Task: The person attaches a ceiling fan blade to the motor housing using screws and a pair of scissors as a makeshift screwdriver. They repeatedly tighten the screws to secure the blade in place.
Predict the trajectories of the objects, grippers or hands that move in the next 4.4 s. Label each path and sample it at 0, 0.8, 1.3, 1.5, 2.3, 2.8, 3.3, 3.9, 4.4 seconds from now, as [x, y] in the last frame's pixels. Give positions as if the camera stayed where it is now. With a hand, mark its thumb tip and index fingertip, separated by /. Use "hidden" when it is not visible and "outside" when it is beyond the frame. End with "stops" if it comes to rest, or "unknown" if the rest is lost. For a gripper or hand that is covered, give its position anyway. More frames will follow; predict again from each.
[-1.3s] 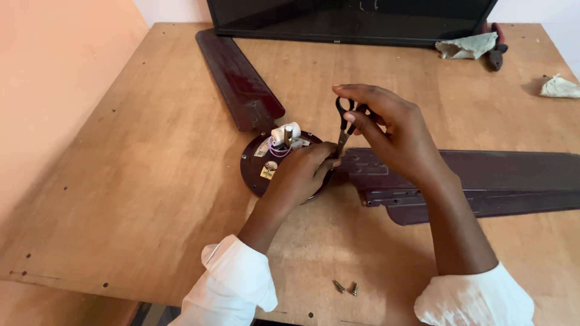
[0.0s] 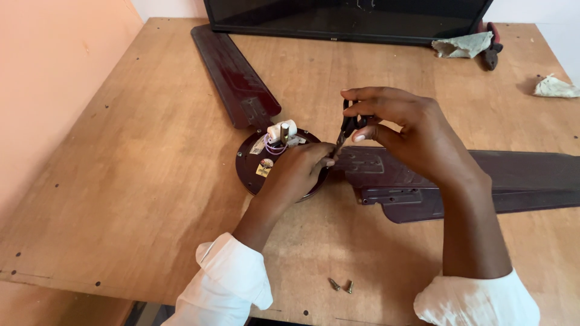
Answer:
left hand: [330, 161]/[334, 153] [320, 166]/[335, 157] [318, 165]/[333, 157] [321, 164]/[336, 151] [327, 159]/[337, 149] [327, 160]/[336, 150] [329, 160]/[337, 150] [336, 158]/[337, 153] [334, 159]/[337, 154]
right hand: [357, 130]/[345, 109] [340, 143]/[337, 120] [332, 138]/[343, 116] [334, 114]/[356, 109] [350, 113]/[342, 101] [345, 109]/[348, 100] [351, 101]/[362, 86] [352, 113]/[341, 89] [356, 120]/[343, 106]

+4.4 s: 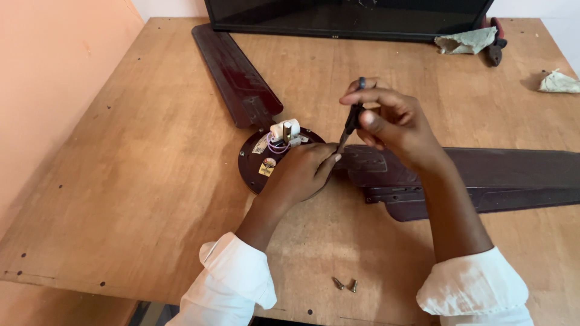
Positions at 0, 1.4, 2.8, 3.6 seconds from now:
left hand: [336, 157]/[339, 152] [324, 160]/[337, 155] [319, 163]/[336, 153] [327, 158]/[337, 153]
right hand: [358, 117]/[346, 103] [347, 134]/[346, 104] [351, 127]/[343, 92] [343, 104]/[341, 94]

